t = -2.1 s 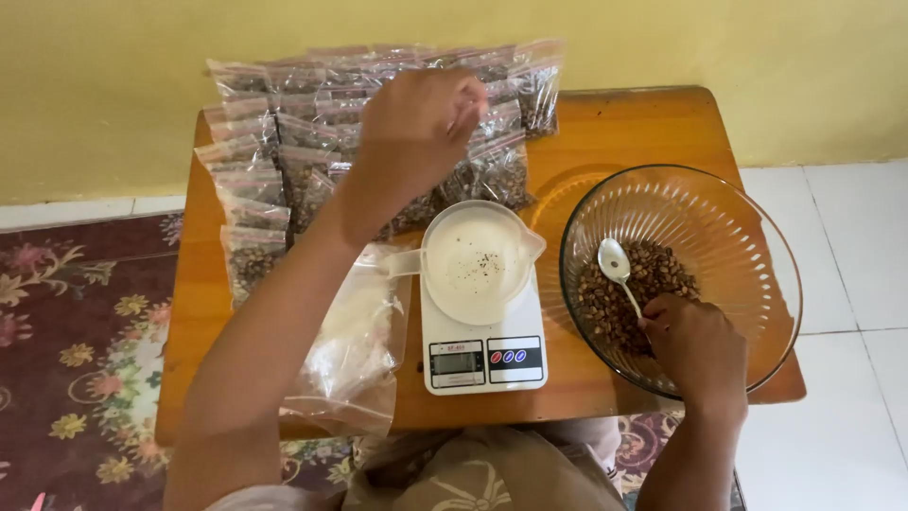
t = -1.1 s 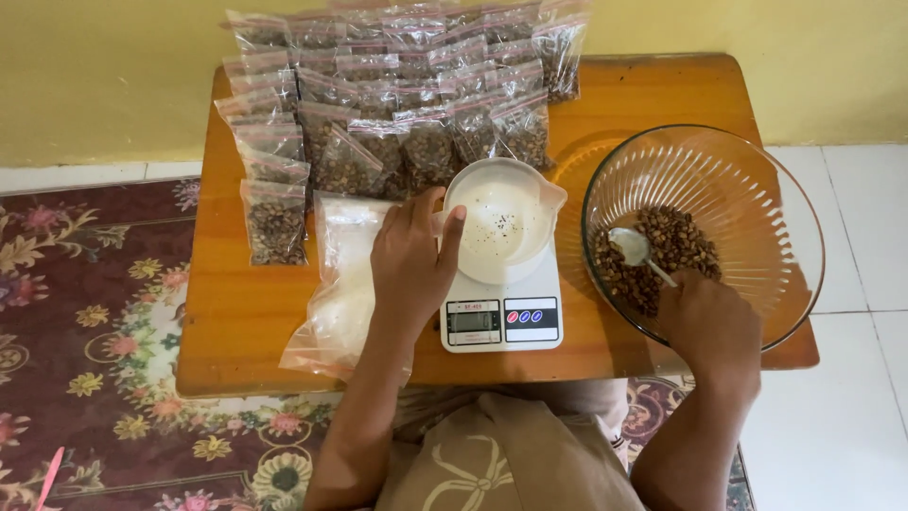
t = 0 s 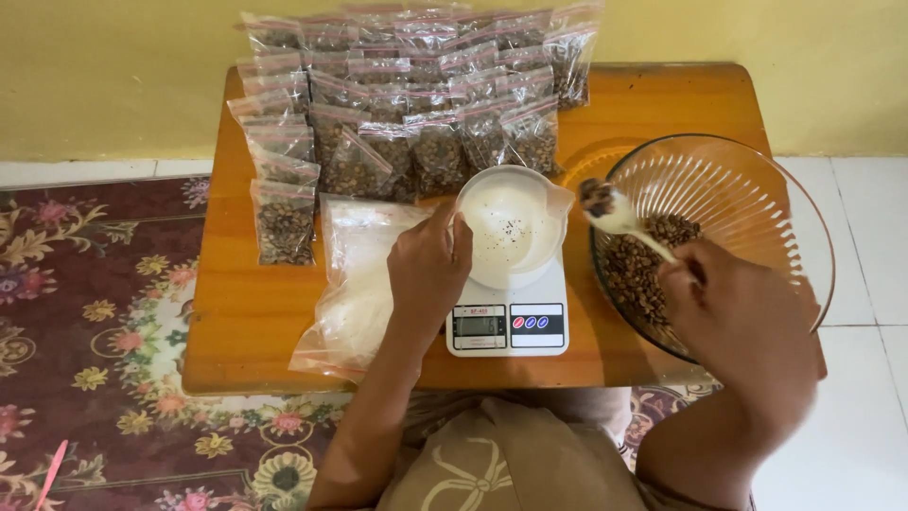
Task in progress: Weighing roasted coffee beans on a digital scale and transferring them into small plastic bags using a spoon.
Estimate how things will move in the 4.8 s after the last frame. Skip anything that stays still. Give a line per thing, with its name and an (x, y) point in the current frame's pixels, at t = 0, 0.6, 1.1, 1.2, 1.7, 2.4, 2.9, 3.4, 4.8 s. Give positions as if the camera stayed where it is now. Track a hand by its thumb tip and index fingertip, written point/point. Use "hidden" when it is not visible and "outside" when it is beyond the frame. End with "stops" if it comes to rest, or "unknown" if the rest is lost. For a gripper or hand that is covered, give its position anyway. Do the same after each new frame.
metal spoon: (630, 227) (652, 214) (660, 258) (649, 264) (661, 251) (659, 203) (645, 268) (654, 258) (641, 270)
right hand: (683, 270)/(683, 296) (707, 257)/(688, 267) (706, 292)/(684, 299) (691, 297)/(670, 306) (707, 286)/(685, 302) (698, 249)/(687, 257) (702, 308)/(668, 307) (707, 290)/(682, 303) (691, 304)/(669, 322)

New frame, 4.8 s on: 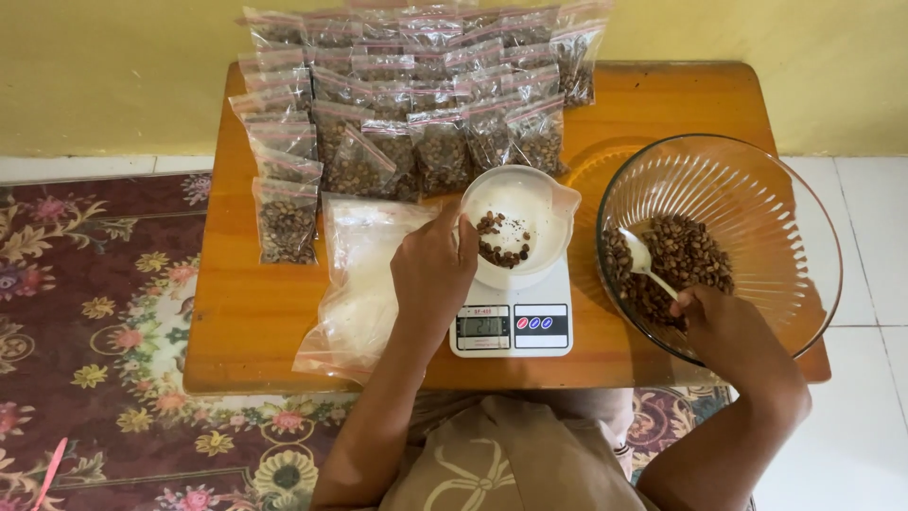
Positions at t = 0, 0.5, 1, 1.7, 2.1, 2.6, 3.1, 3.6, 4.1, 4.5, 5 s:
metal spoon: (647, 270) (637, 224) (649, 206) (647, 276) (665, 262) (575, 218) (678, 242) (646, 282) (669, 257) (588, 222) (696, 229)
right hand: (697, 304)/(674, 322) (697, 263)/(678, 278) (692, 245)/(688, 259) (705, 319)/(677, 328) (728, 303)/(696, 315) (637, 257)/(631, 265) (740, 283)/(712, 287) (703, 317)/(675, 334) (744, 302)/(708, 301) (664, 263)/(643, 268) (752, 281)/(745, 291)

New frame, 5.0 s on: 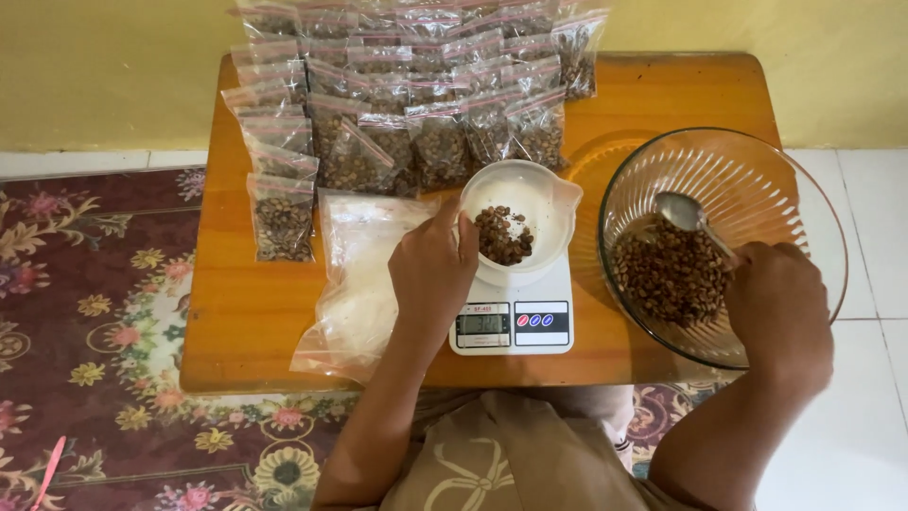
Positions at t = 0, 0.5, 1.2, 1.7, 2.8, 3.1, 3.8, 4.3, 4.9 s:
metal spoon: (697, 224) (652, 275) (685, 246) (586, 223) (570, 221) (567, 217) (701, 235) (664, 271) (671, 257)
right hand: (754, 277)/(746, 287) (712, 309)/(688, 314) (745, 284)/(727, 298) (662, 264)/(650, 269) (644, 262)/(633, 266) (641, 260)/(630, 258) (760, 279)/(744, 285) (736, 309)/(700, 298) (734, 289)/(710, 305)

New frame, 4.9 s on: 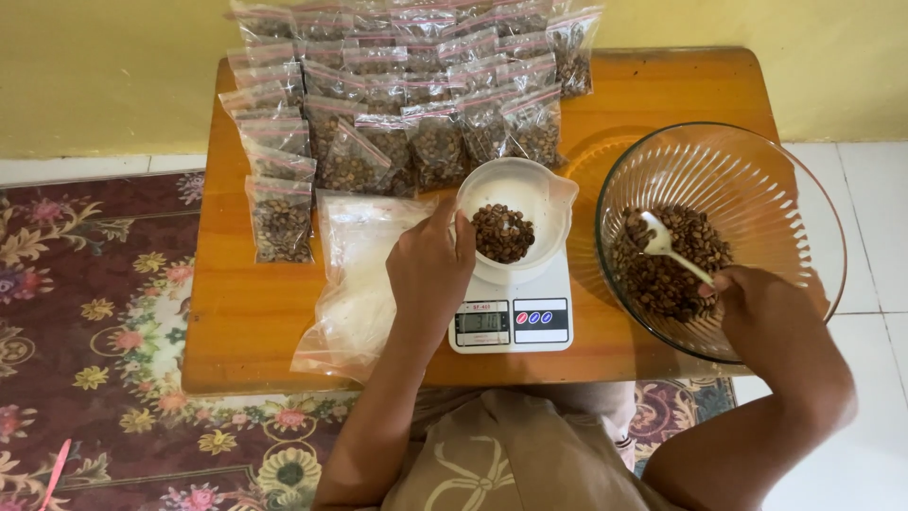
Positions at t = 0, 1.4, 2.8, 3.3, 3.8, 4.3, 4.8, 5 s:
metal spoon: (668, 251) (670, 258) (578, 203) (699, 224) (652, 280) (671, 261) (602, 205) (583, 190)
left hand: (459, 217)/(458, 202) (460, 219)/(457, 199) (466, 216)/(457, 200) (460, 221)/(453, 199) (446, 227)/(436, 204) stops
right hand: (731, 282)/(707, 299) (750, 302)/(708, 292) (646, 241)/(637, 234) (761, 276)/(748, 271) (727, 317)/(724, 340) (742, 301)/(738, 333) (696, 256)/(674, 244) (666, 236)/(648, 226)

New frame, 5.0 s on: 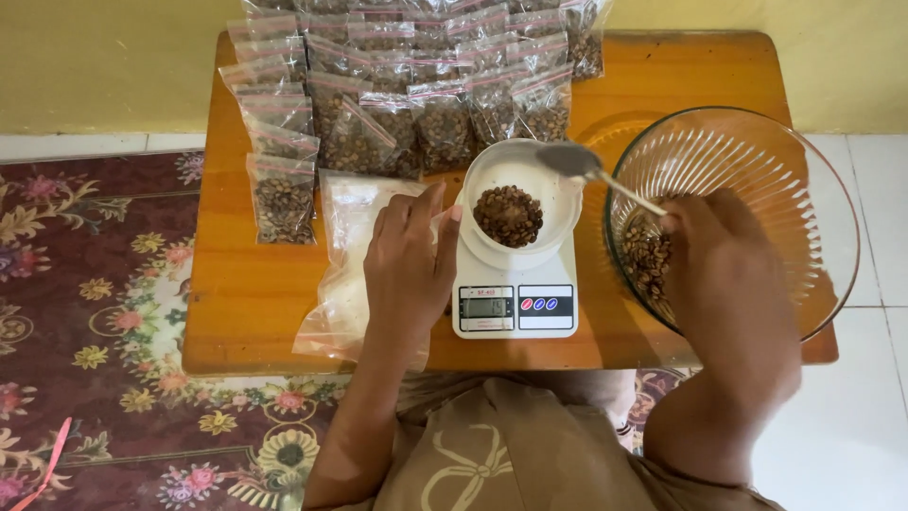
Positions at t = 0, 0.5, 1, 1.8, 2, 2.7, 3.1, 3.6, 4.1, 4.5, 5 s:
metal spoon: (597, 173) (723, 208) (700, 231) (668, 254) (685, 247) (587, 171) (703, 232) (665, 255) (666, 244) (674, 247) (674, 247)
large clear pack of empty bags: (349, 270) (349, 270) (349, 270) (349, 270) (349, 270) (349, 270) (375, 270) (379, 263) (379, 259) (378, 258) (376, 267)
left hand: (453, 214)/(440, 187) (446, 219)/(435, 192) (461, 226)/(453, 194) (459, 227)/(450, 194) (461, 226)/(452, 194) (418, 283)/(414, 251) (356, 359)/(365, 360) (376, 331)/(378, 306) (367, 338)/(362, 304) (360, 326)/(368, 307) (348, 325)/(348, 316)
right hand: (682, 222)/(662, 211) (798, 260)/(782, 260) (764, 272)/(755, 271) (740, 288)/(724, 299) (761, 290)/(740, 293) (683, 216)/(659, 205) (783, 273)/(772, 268) (699, 297)/(712, 281) (698, 295)/(699, 294) (695, 275)/(699, 273) (702, 263)/(702, 267)

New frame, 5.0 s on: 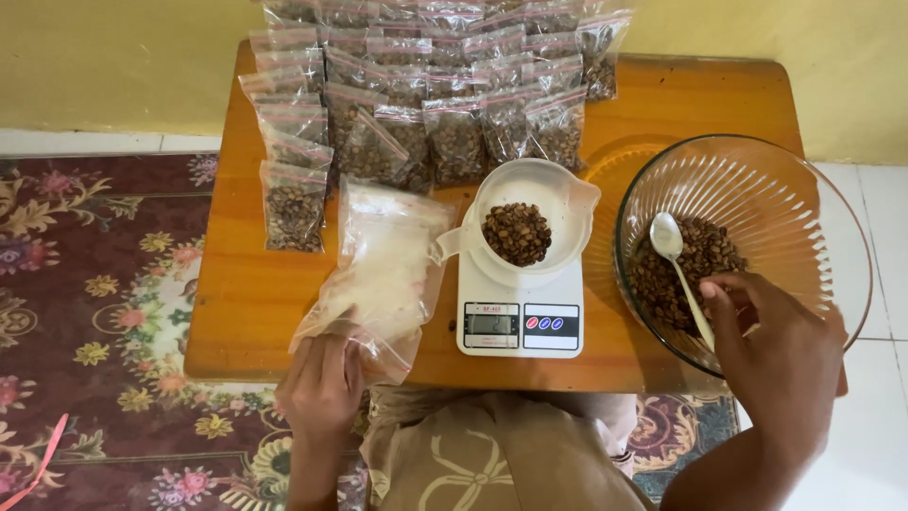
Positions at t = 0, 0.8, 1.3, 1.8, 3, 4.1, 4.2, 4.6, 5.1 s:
small empty zip bag: hidden hidden (342, 317) (506, 326) (524, 329) (536, 361) (527, 348) (521, 336) (513, 326)
large clear pack of empty bags: (384, 278) (401, 270) stops
left hand: (353, 334)/(353, 325) (374, 330)/(374, 320) (270, 333)/(261, 331) (469, 333)/(451, 275) (486, 312)/(472, 281) (441, 306)/(431, 276) (492, 326)/(483, 310) (509, 332)/(493, 286) (515, 338)/(505, 313)
right hand: (711, 288)/(711, 292) (387, 330)/(371, 303) (411, 352)/(397, 294) (554, 308)/(538, 311) (573, 318)/(558, 307) (553, 344)/(558, 347) (548, 342)/(559, 346) (532, 338)/(548, 329) (534, 324)/(539, 330)

